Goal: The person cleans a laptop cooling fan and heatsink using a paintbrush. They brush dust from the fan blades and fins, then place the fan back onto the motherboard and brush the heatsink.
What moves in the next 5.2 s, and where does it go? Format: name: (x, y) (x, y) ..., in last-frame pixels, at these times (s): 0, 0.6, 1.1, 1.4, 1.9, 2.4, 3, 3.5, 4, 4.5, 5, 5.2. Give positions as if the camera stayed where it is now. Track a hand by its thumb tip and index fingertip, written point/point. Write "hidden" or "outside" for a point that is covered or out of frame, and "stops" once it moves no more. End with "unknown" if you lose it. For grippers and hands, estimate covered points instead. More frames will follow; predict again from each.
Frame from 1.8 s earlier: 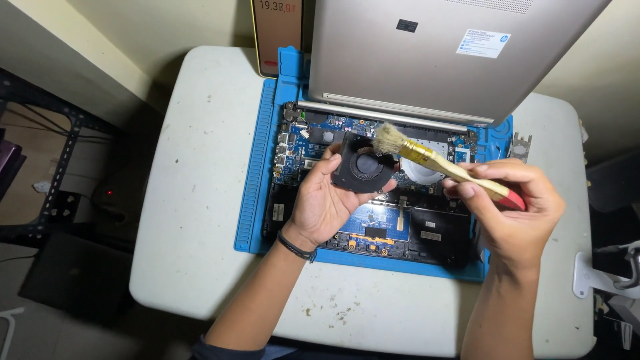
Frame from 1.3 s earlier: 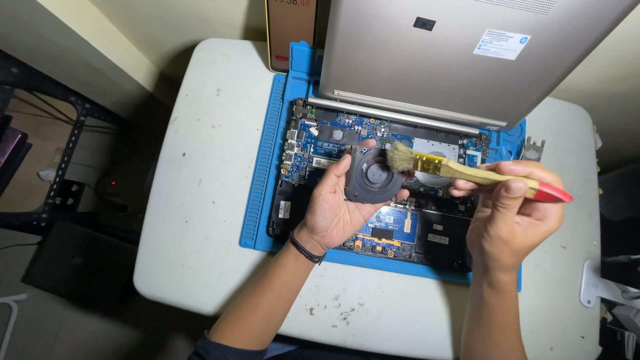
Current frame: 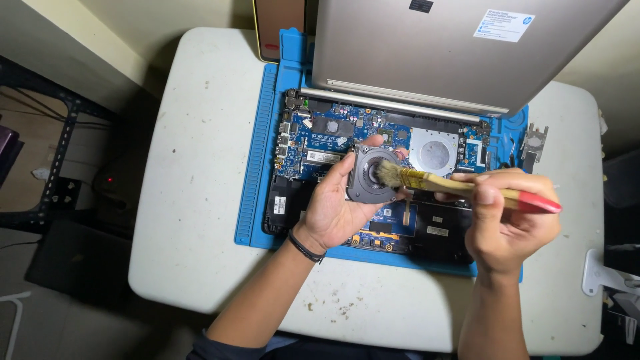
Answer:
black laptop cooling fan: (374, 175) (369, 172) (389, 191) (388, 186) (385, 186) (369, 179) (364, 185) (388, 178) (385, 173) (379, 174) (374, 167) (381, 171)
wooden paintbrush with red tip: (460, 188) (435, 212) (449, 187) (478, 180) (477, 183) (472, 186) (467, 181) (519, 174) (505, 174) (477, 171) (510, 184) (511, 179)
left hand: (353, 153)/(381, 141) (343, 152)/(362, 142) (367, 203)/(403, 147) (396, 194)/(400, 188) (391, 190)/(394, 176) (385, 186)/(387, 169) (382, 187)/(391, 179) (384, 183)/(392, 172) (380, 175)/(383, 166) (381, 175)/(381, 167) (370, 172)/(374, 163) (376, 173)/(376, 166)
right hand: (488, 184)/(482, 187) (455, 208)/(450, 209) (469, 194)/(471, 187) (509, 193)/(518, 176) (526, 191)/(522, 177) (506, 191)/(501, 182) (504, 186)/(500, 171) (589, 177)/(563, 163) (547, 171)/(550, 169) (511, 166)/(514, 166) (540, 175)/(552, 179) (550, 187)/(560, 176)

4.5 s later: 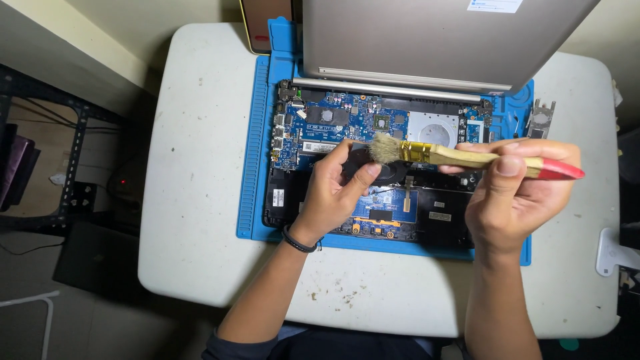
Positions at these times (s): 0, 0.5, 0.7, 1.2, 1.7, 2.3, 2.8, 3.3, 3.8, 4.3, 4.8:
black laptop cooling fan: (375, 167) (369, 160) (376, 164) (371, 159) (370, 155) (375, 156) (369, 154) (371, 155) (369, 158) (377, 161) (367, 160)
wooden paintbrush with red tip: (474, 159) (508, 171) (509, 166) (457, 163) (452, 175) (460, 168) (493, 152) (498, 153) (495, 155) (495, 166) (458, 163)
left hand: (376, 168)/(376, 160) (365, 165)/(369, 155) (370, 166)/(372, 158) (346, 144)/(368, 137) (342, 142)/(365, 121) (349, 144)/(372, 123) (360, 156)/(359, 138) (364, 159)/(357, 151) (367, 165)/(354, 153) (370, 166)/(348, 158) (365, 158)/(367, 139)
right hand: (509, 152)/(512, 151) (539, 160)/(553, 164) (549, 173)/(561, 160) (483, 166)/(485, 159) (466, 166)/(463, 174) (473, 164)/(484, 165) (538, 150)/(540, 145) (537, 153)/(544, 151) (549, 150)/(540, 150) (533, 170)/(546, 166) (467, 162)/(490, 163)

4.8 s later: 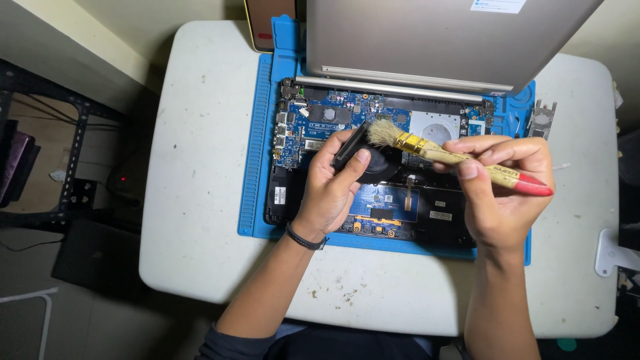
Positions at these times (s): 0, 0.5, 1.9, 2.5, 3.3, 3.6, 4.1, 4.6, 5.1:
black laptop cooling fan: (367, 157) (356, 148) (356, 155) (356, 150) (356, 153) (355, 154) (356, 156) (365, 152) (367, 154)
wooden paintbrush with red tip: (458, 160) (484, 153) (476, 172) (482, 175) (471, 182) (477, 183) (470, 183) (500, 176) (507, 182)
left hand: (364, 155)/(367, 135) (354, 152)/(346, 142) (371, 165)/(363, 143) (362, 154)/(357, 139) (370, 158)/(365, 142) (372, 163)/(363, 142) (373, 161)/(366, 146) (363, 154)/(351, 141) (369, 157)/(367, 143)
right hand: (468, 159)/(491, 160) (506, 153)/(535, 148) (501, 164)/(531, 164) (496, 161)/(535, 176) (478, 171)/(517, 185) (494, 182)/(536, 185) (479, 171)/(521, 187) (521, 160)/(560, 182) (532, 171)/(569, 188)

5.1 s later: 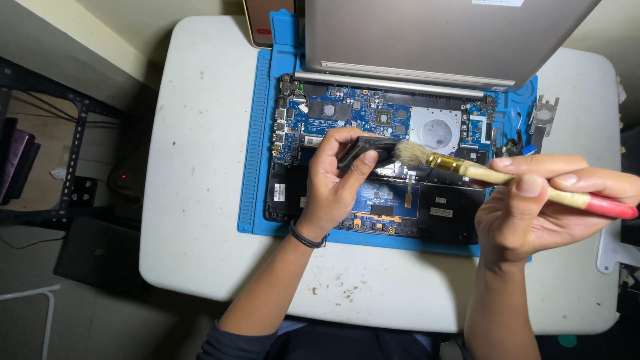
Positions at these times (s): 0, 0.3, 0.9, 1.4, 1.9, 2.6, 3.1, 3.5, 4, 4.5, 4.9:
wooden paintbrush with red tip: (510, 180) (506, 178) (470, 182) (482, 184) (510, 167) (499, 167) (488, 164) (517, 167) (528, 158) (531, 162) (518, 156)
left hand: (371, 154)/(369, 140) (377, 159)/(375, 146) (376, 164)/(375, 147) (376, 163)/(375, 146) (372, 158)/(365, 146) (362, 153)/(348, 137) (378, 166)/(371, 151) (371, 161)/(363, 148) (376, 164)/(370, 150) (376, 164)/(366, 149) (361, 158)/(359, 142)
right hand: (536, 169)/(573, 186) (522, 164)/(565, 187) (486, 170)/(526, 184) (494, 169)/(539, 184) (528, 145)/(566, 161) (529, 155)/(553, 159) (511, 151)/(544, 157) (538, 149)/(575, 161) (559, 148)/(587, 154) (560, 151)/(591, 158) (548, 145)/(573, 148)

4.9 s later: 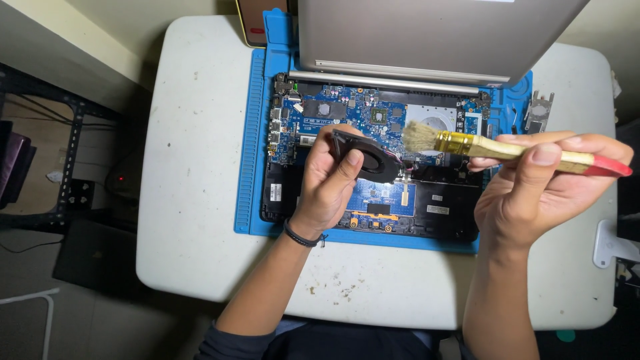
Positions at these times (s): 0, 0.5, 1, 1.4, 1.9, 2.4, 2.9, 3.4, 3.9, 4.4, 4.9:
black laptop cooling fan: (367, 158) (373, 160) (369, 160) (358, 157) (339, 153) (350, 165) (361, 174) (356, 152) (346, 143) (350, 133) (355, 135)
wooden paintbrush with red tip: (515, 152) (507, 165) (494, 168) (488, 174) (485, 173) (479, 168) (465, 171) (486, 178) (468, 183) (488, 167) (462, 165)
left hand: (358, 156)/(356, 140) (371, 163)/(365, 149) (360, 154)/(365, 145) (348, 153)/(352, 145) (318, 142)/(324, 139) (344, 142)/(368, 137) (353, 142)/(379, 142) (336, 139)/(342, 125) (329, 135)/(339, 125) (329, 129)/(350, 110) (334, 131)/(362, 106)
right hand: (546, 141)/(571, 144) (531, 150)/(562, 157) (525, 162)/(551, 161) (516, 162)/(544, 167) (503, 157)/(537, 163) (509, 169)/(538, 163) (494, 175)/(519, 164) (513, 172)/(534, 174) (488, 170)/(513, 171) (512, 155)/(540, 160) (476, 158)/(505, 161)

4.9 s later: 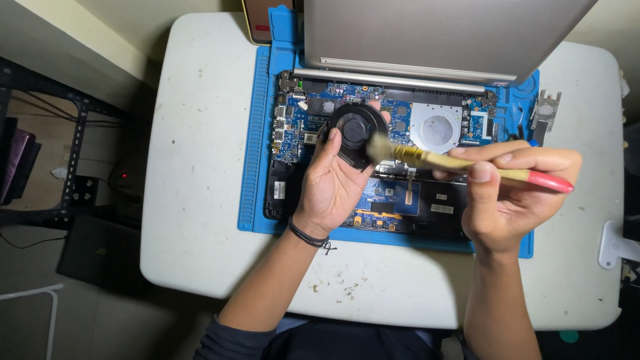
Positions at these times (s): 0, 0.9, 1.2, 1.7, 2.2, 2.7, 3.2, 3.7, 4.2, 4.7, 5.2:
black laptop cooling fan: (357, 134) (374, 143) (369, 145) (363, 147) (359, 147) (363, 141) (376, 146) (374, 154) (375, 160) (359, 153) (368, 159)
wooden paintbrush with red tip: (466, 165) (490, 150) (495, 152) (494, 165) (493, 164) (504, 177) (460, 175) (456, 166) (451, 182) (467, 186) (431, 195)
left hand: (337, 130)/(365, 104) (369, 157)/(355, 121) (358, 145)/(358, 119) (354, 143)/(350, 122) (347, 140)/(353, 122) (350, 139)/(353, 111) (343, 132)/(389, 118) (343, 134)/(369, 126) (343, 134)/(384, 125) (328, 125)/(356, 131) (335, 127)/(362, 142)
right hand: (481, 158)/(510, 161) (514, 145)/(545, 151) (521, 146)/(550, 152) (519, 154)/(545, 159) (530, 165)/(550, 157) (530, 158)/(555, 165) (468, 167)/(488, 171) (464, 167)/(495, 167) (460, 175)/(471, 182) (488, 185)/(519, 183) (449, 205)/(468, 193)

